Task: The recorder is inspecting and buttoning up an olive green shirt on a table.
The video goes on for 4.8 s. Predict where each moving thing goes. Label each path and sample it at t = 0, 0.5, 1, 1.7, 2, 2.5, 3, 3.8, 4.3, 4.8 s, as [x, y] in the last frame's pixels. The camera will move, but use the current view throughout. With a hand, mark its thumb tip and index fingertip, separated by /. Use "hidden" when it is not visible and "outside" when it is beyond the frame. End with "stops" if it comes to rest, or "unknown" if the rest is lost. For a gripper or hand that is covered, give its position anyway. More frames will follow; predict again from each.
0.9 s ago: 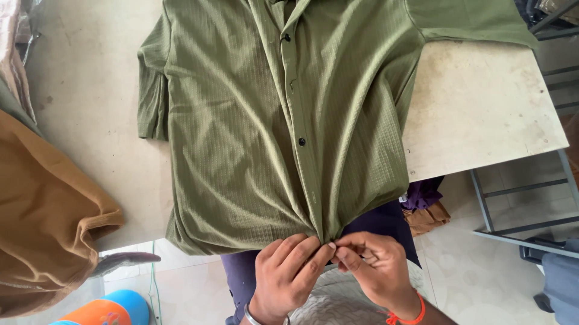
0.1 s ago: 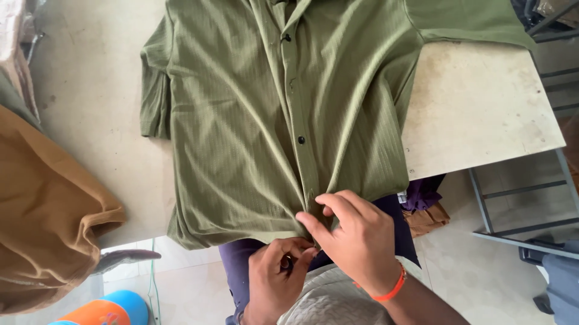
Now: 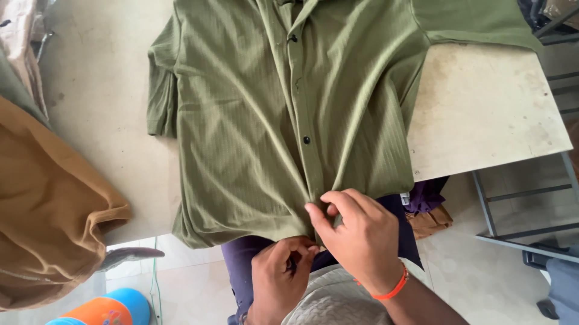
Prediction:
left hand: [314, 249]/[303, 250] [318, 211]/[315, 202] [318, 199]/[309, 200] [318, 196]/[312, 203] [317, 197]/[312, 203] [314, 193]/[311, 200] [314, 198]/[313, 203] [314, 199]/[310, 202] stops
right hand: [312, 207]/[326, 201] [335, 201]/[339, 197] [335, 203]/[337, 198] [336, 208]/[334, 202] [336, 210]/[335, 203] [327, 212]/[328, 199] [327, 206]/[330, 199] [322, 208]/[326, 202] [320, 207]/[328, 196] [323, 203]/[330, 202]

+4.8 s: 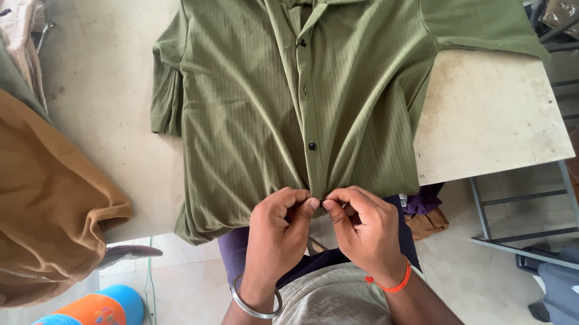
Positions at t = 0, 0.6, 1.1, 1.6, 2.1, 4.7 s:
olive green button-up shirt: [299, 123] [298, 120] [296, 120] [296, 120] [298, 120] [258, 250]
left hand: [316, 199]/[310, 202] [271, 230]/[268, 226] [282, 223]/[276, 215] [260, 236]/[265, 236] [276, 265]/[273, 241] [169, 254]/[173, 241]
right hand: [324, 200]/[331, 199] [336, 223]/[352, 200] [338, 208]/[339, 198] [381, 211]/[373, 199] [387, 210]/[383, 186] unknown

